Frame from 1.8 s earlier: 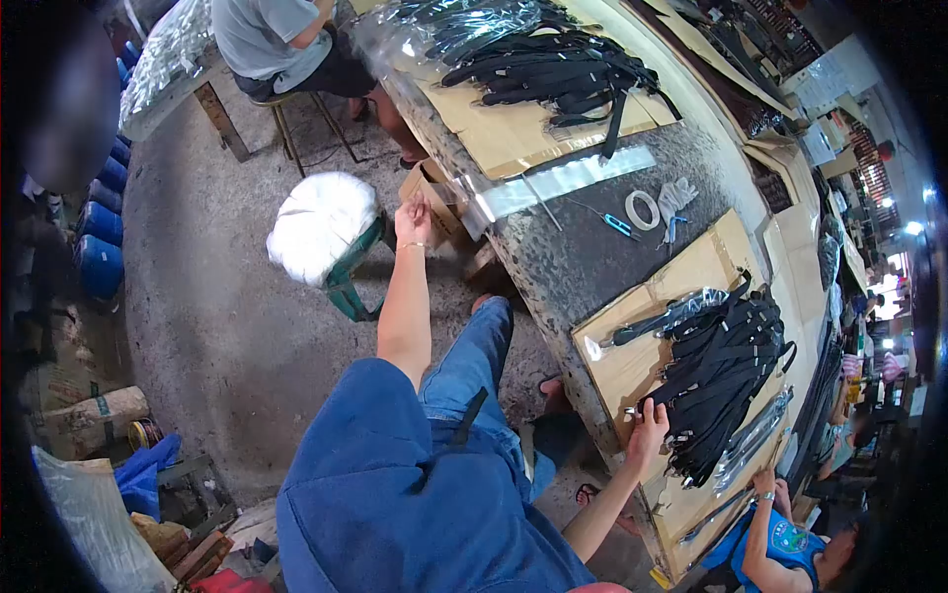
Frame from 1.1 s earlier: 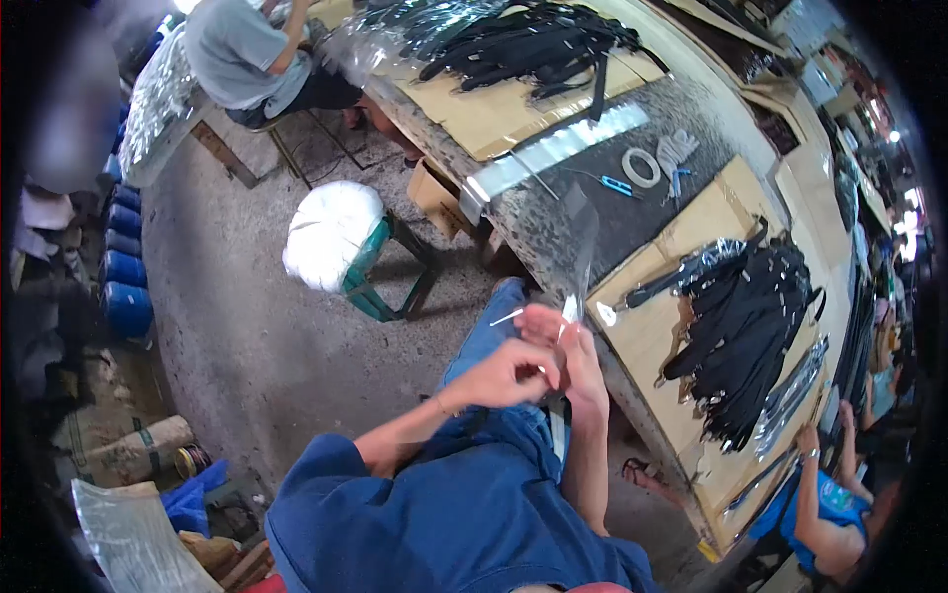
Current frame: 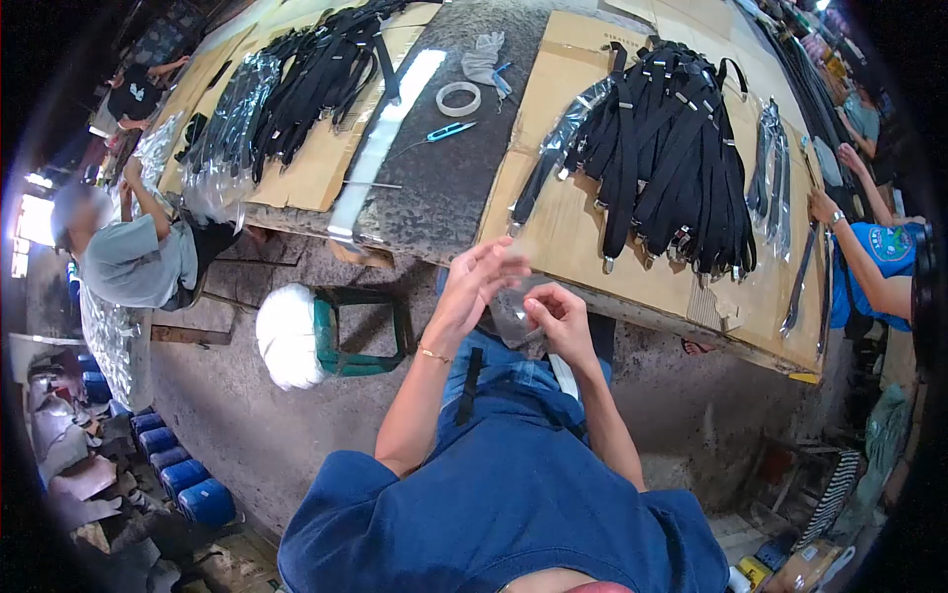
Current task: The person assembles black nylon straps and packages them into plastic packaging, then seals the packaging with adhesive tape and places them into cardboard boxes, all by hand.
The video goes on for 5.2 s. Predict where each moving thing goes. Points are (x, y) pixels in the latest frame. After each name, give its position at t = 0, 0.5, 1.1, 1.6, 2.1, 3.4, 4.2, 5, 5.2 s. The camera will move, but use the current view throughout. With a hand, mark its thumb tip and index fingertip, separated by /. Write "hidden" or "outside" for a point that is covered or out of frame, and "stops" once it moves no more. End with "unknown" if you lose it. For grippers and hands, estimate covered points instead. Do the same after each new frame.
clear plastic sleeve: (514, 314) (524, 305) (529, 311) (539, 316) stops
left hand: (502, 249)/(508, 240) (524, 264)/(524, 268) (534, 275)/(517, 256) (558, 290)/(548, 261) (553, 287)/(534, 277) (555, 280)/(557, 280) (552, 281)/(533, 272) (545, 267)/(547, 264) (550, 270)/(549, 272)
right hand: (528, 303)/(527, 303) (534, 305)/(533, 306) (542, 317)/(540, 314) (550, 306)/(548, 302) (547, 309)/(547, 303) (553, 304)/(553, 298) (550, 306)/(550, 300) (557, 292)/(555, 289) (557, 291)/(557, 284)

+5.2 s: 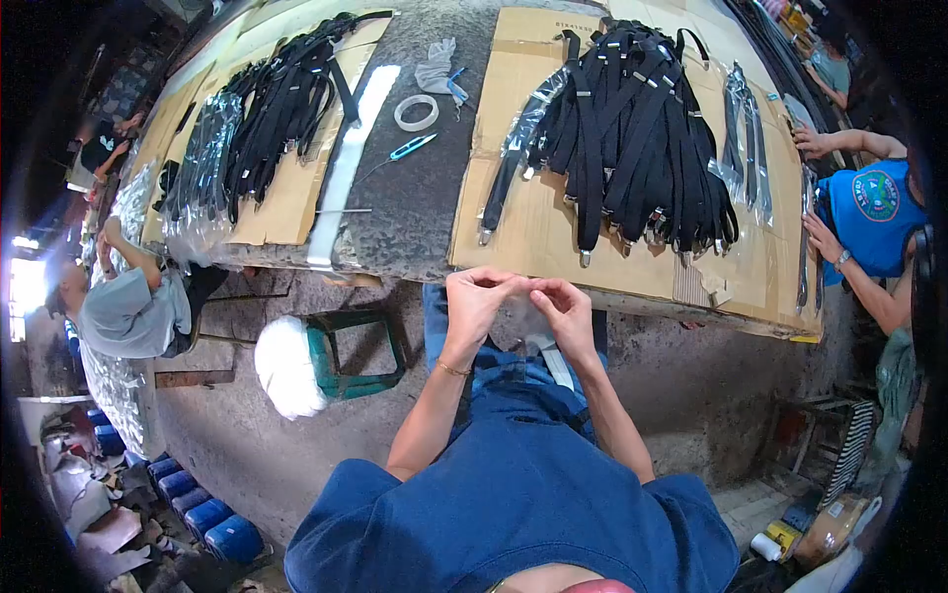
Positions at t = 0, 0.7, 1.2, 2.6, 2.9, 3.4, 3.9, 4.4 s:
clear plastic sleeve: (518, 319) (524, 317) (531, 319) (535, 311) (536, 310) (540, 304) (538, 302) (541, 287)
left hand: (521, 276)/(521, 277) (529, 274)/(532, 272) (542, 272)/(543, 273) (549, 266)/(547, 266) (551, 261)/(551, 261) (561, 251)/(564, 246) (558, 245)/(552, 233) (562, 212)/(548, 204)
right hand: (533, 295)/(532, 287) (538, 292)/(541, 283) (571, 244)/(579, 240) (564, 232)/(565, 232) (563, 234)/(564, 232) (560, 235)/(558, 236) (566, 203)/(564, 207) (566, 192)/(560, 195)

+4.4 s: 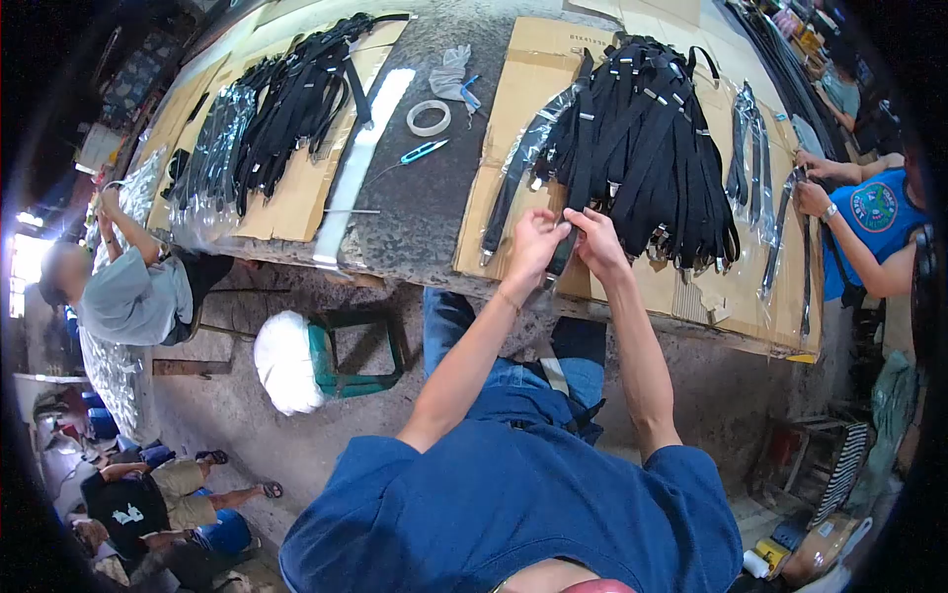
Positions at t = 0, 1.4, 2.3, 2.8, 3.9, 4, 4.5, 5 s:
black suspender strap with metal clips: (582, 170) (555, 201) (554, 179) (555, 177) (554, 196) (555, 196) (557, 193) (554, 183)
clear plastic sleeve: (544, 296) (542, 285) (542, 272) (541, 269) (545, 251) (546, 250) (552, 240) (557, 238)
left hand: (568, 224)/(554, 216) (558, 202)/(543, 202) (554, 185)/(536, 183) (555, 176)/(539, 171) (562, 141)/(544, 138) (559, 137)/(544, 135) (551, 124)/(546, 114) (546, 106)/(541, 95)
right hand: (573, 205)/(566, 208) (566, 175)/(558, 177) (562, 142)/(562, 138) (568, 135)/(567, 132) (570, 130)/(566, 133) (571, 130)/(569, 131) (568, 128)/(563, 126) (574, 109)/(570, 108)

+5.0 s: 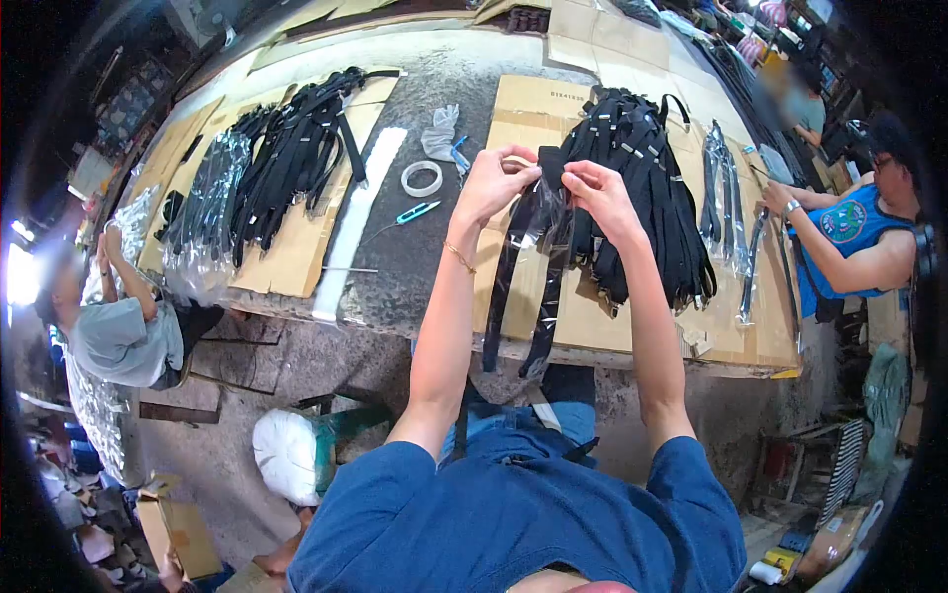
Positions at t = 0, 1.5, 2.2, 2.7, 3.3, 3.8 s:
black suspender strap with metal clips: (548, 245) (767, 223) (739, 175) (718, 196) (710, 215) (712, 202)
clear plastic sleeve: (551, 294) (750, 253) (733, 205) (717, 221) (710, 245) (712, 229)
left hand: (539, 173)/(535, 162) (718, 202)/(737, 215) (749, 209)/(749, 212) (730, 207)/(738, 217) (718, 142)/(711, 139) (705, 126)/(698, 127)
right hand: (565, 175)/(560, 174) (826, 169)/(822, 154) (755, 99)/(756, 97) (716, 126)/(721, 128) (712, 128)/(717, 128) (720, 132)/(725, 129)

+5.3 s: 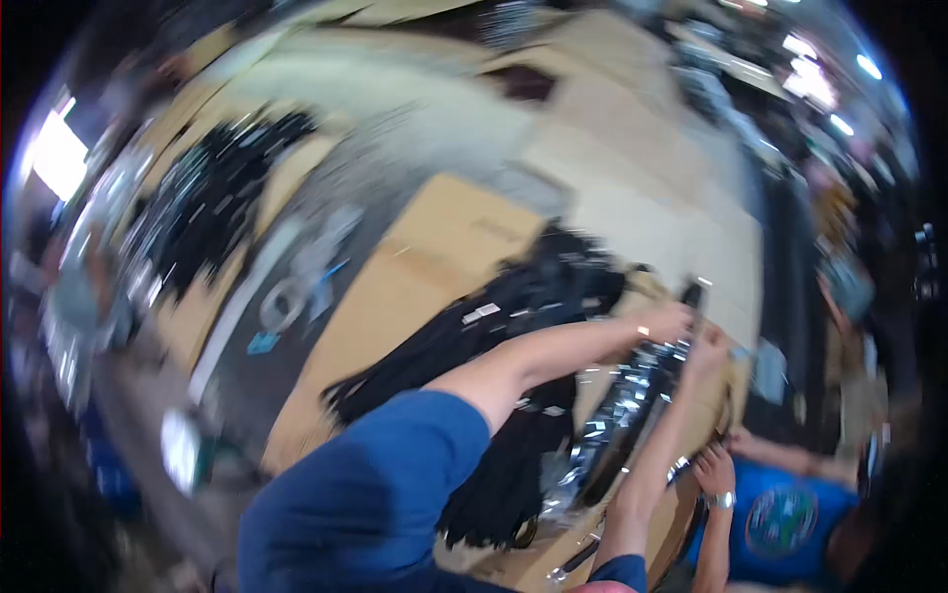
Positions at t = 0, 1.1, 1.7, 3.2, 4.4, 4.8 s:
black suspender strap with metal clips: (637, 408) (635, 434) stops
clear plastic sleeve: (619, 430) (619, 463) stops
black suspender strap with metal clips: hidden hidden (293, 516) (488, 372) (282, 555) (346, 531)
left hand: (677, 342)/(674, 338) (251, 446)/(254, 444) (216, 400)/(230, 399) (265, 473)/(267, 479) (273, 484)/(277, 488) (276, 488)/(279, 491)
right hand: (705, 325)/(709, 325) (330, 475)/(330, 467) (284, 548)/(287, 541) (534, 337)/(571, 340) unknown

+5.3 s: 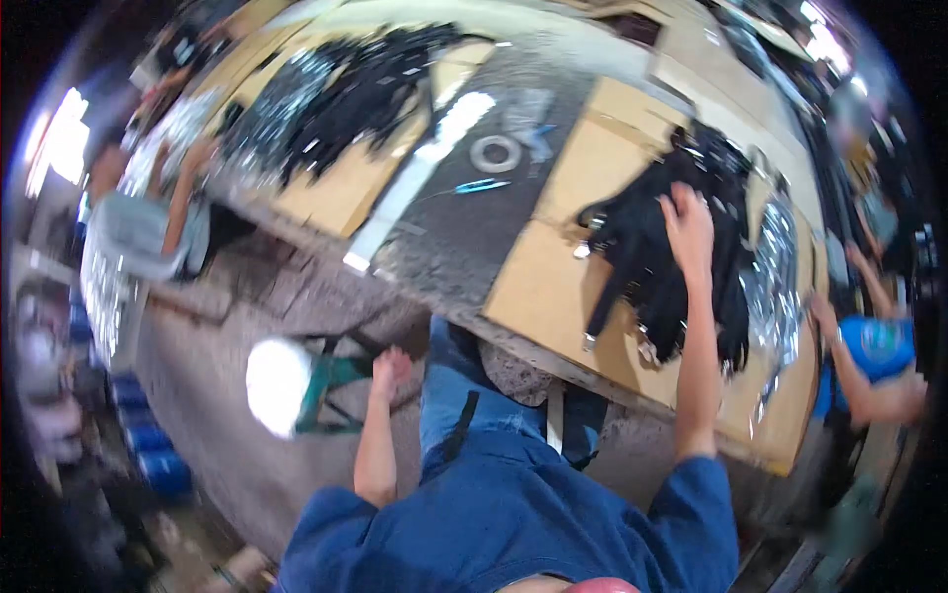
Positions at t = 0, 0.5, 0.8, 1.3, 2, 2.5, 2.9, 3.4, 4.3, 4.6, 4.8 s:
clear plastic sleeve: hidden (410, 188) (390, 216) (373, 242) (303, 298) (269, 466) (455, 409) (478, 400) (473, 405) (472, 406) (472, 348)
stack of clear plastic sleeves: (415, 175) (415, 175) (415, 175) (415, 175) (415, 175) (415, 175) (415, 175) (413, 189) (401, 204) stops
left hand: (393, 349)/(401, 352) (356, 286)/(368, 283) (358, 299)/(355, 301) (328, 304)/(332, 303) (249, 347)/(256, 343) (225, 492)/(227, 482) (330, 297)/(329, 293) (342, 281)/(353, 282) (348, 270)/(348, 277) stops
right hand: (667, 203)/(677, 195) (589, 323)/(602, 314) (586, 324)/(599, 316) (589, 327)/(601, 318) (601, 328)/(612, 322) (520, 363)/(535, 334) (439, 381)/(440, 381) (471, 375)/(473, 380) (469, 373)/(471, 377) (468, 372)/(470, 378) (455, 306)/(454, 305)

